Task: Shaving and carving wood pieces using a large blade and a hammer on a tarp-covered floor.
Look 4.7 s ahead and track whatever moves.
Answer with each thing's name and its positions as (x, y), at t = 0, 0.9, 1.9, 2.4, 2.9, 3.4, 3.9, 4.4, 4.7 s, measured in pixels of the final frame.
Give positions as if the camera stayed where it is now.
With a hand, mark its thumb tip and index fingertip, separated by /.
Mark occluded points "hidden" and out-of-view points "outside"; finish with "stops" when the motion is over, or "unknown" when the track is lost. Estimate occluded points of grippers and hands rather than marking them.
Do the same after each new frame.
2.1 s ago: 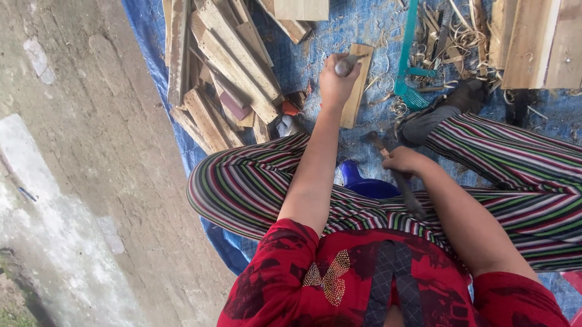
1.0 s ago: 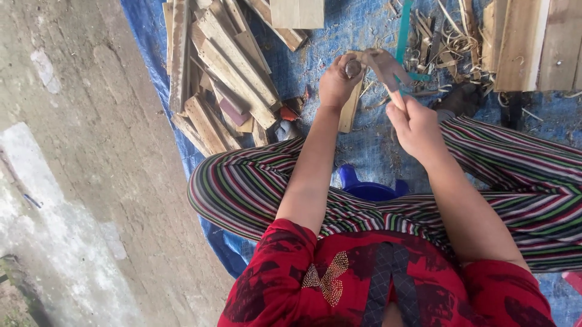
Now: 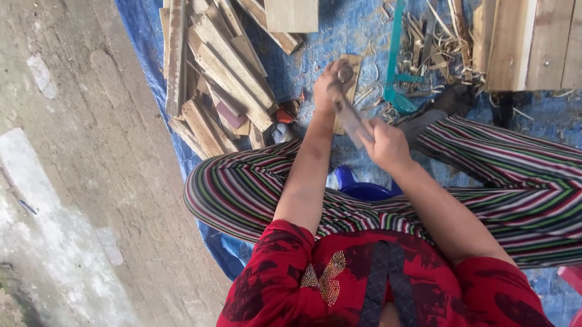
claw hammer: (362, 133) (350, 171) (365, 154) (369, 146) (411, 117) (406, 119) stops
wooden-handled chisel: (344, 74) (343, 87) (350, 93) (349, 91) (328, 80) (325, 81) (309, 75) (329, 86) (320, 75)
small flat wooden slat: (347, 94) (347, 94) (347, 94) (347, 94) (347, 94) (347, 94) (347, 94) (356, 87) (359, 86)
left hand: (354, 82)/(347, 65) (356, 88)/(339, 80) (359, 98)/(352, 86) (357, 93)/(352, 81) (341, 75)/(332, 71) (336, 80)/(326, 86) (320, 76)/(310, 78) (336, 80)/(329, 82) (329, 72)/(324, 70)
right hand: (361, 136)/(371, 134) (342, 168)/(356, 170) (367, 148)/(376, 153) (369, 147)/(373, 145) (396, 120)/(397, 135) (393, 122)/(394, 135) (391, 121)/(393, 134) (391, 120)/(394, 135) (389, 123)/(391, 130)

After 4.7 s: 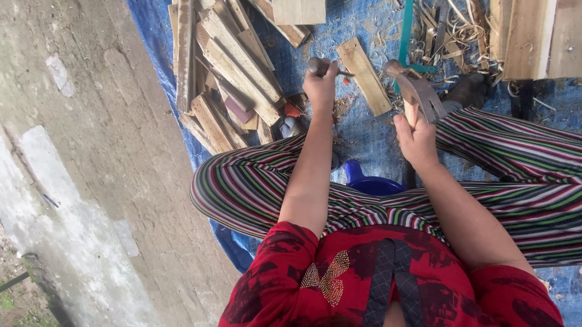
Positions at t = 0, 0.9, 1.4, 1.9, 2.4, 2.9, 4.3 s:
claw hammer: (412, 113) (411, 117) (411, 117) (404, 115) (382, 108) (378, 106) (420, 109)
wooden-handled chisel: (326, 69) (335, 64) (336, 63) (348, 61) (354, 63) (354, 70) (341, 74)
small flat wooden slat: (365, 77) (365, 77) (365, 77) (365, 77) (365, 77) (365, 77) (378, 89)
left hand: (335, 65)/(329, 63) (349, 63)/(340, 57) (349, 60)/(341, 56) (363, 61)/(354, 53) (361, 73)/(360, 61) (362, 77)/(359, 62) (355, 75)/(342, 72)
right hand: (398, 117)/(400, 124) (398, 123)/(400, 126) (399, 123)/(401, 121) (392, 122)/(396, 122) (381, 121)/(386, 110) (377, 121)/(382, 107) (405, 107)/(409, 96)

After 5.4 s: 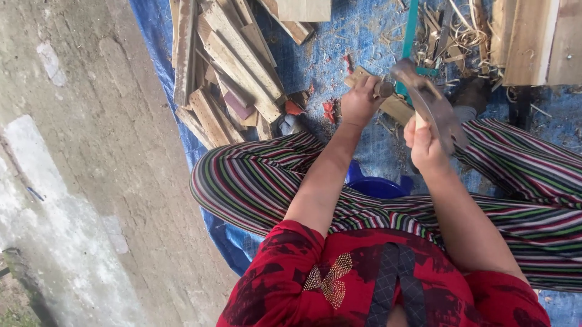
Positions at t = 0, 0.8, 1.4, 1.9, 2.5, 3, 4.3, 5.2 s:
claw hammer: (424, 118) (407, 108) (424, 130) (412, 102) (435, 91) (435, 89) (379, 109) (379, 109)
wooden-handled chisel: (382, 90) (366, 78) (371, 75) (381, 74) (394, 93) (399, 100) (331, 56) (354, 61)
small flat wooden slat: (384, 97) (384, 97) (384, 97) (384, 97) (384, 97) (384, 97) (356, 84) (353, 80)
left hand: (383, 94)/(377, 79) (367, 82)/(361, 67) (372, 81)/(365, 66) (390, 79)/(381, 65) (394, 86)/(389, 75) (399, 90)/(394, 86) (342, 60)/(336, 50) (364, 68)/(361, 58)
right hand: (423, 122)/(411, 143) (396, 116)/(396, 132) (415, 125)/(404, 141) (412, 108)/(403, 122) (439, 92)/(421, 106) (441, 90)/(423, 105) (374, 108)/(383, 113) (372, 112)/(385, 113)

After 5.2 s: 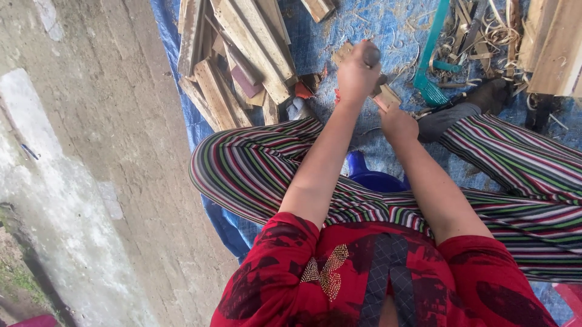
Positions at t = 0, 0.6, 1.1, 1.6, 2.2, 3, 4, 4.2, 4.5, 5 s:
claw hammer: (387, 109) (387, 111) (385, 107) (388, 104) (392, 102) (363, 109) (401, 92) (390, 94) (377, 89) (374, 89)
wooden-handled chisel: (370, 57) (407, 55) (340, 47) (336, 50) (341, 61) (338, 68) (343, 61) (350, 61) (342, 68) (308, 82)
small flat wooden slat: (367, 77) (367, 78) (367, 78) (367, 78) (367, 78) (367, 78) (374, 34) (383, 43) (384, 48) (375, 53)
left hand: (379, 65)/(379, 55) (405, 61)/(407, 43) (347, 58)/(346, 38) (346, 60)/(344, 42) (348, 71)/(350, 52) (347, 73)/(351, 58) (355, 60)/(339, 61) (360, 64)/(345, 63) (353, 70)/(341, 67) (297, 73)/(291, 75)
right hand: (381, 111)/(393, 114) (382, 112)/(394, 114) (382, 109)/(394, 113) (384, 108)/(397, 111) (389, 106)/(395, 110) (368, 125)/(367, 121) (396, 90)/(396, 96) (385, 87)/(386, 101) (374, 86)/(377, 96) (371, 85)/(376, 94)

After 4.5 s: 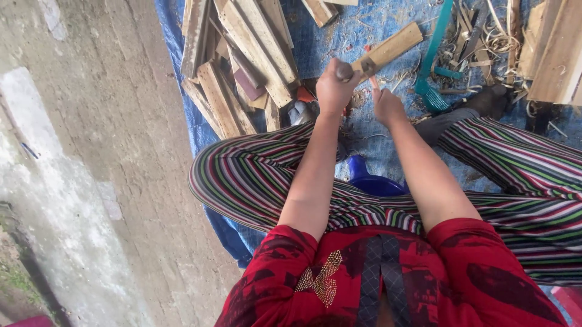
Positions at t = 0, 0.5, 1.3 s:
claw hammer: (378, 93) (376, 92) (392, 100)
wooden-handled chisel: (344, 73) (309, 85) (332, 68)
left hand: (355, 74)/(343, 72) (299, 77)/(293, 79) (342, 68)/(334, 63)
right hand: (376, 90)/(379, 100) (372, 88)/(378, 98) (389, 91)/(384, 106)

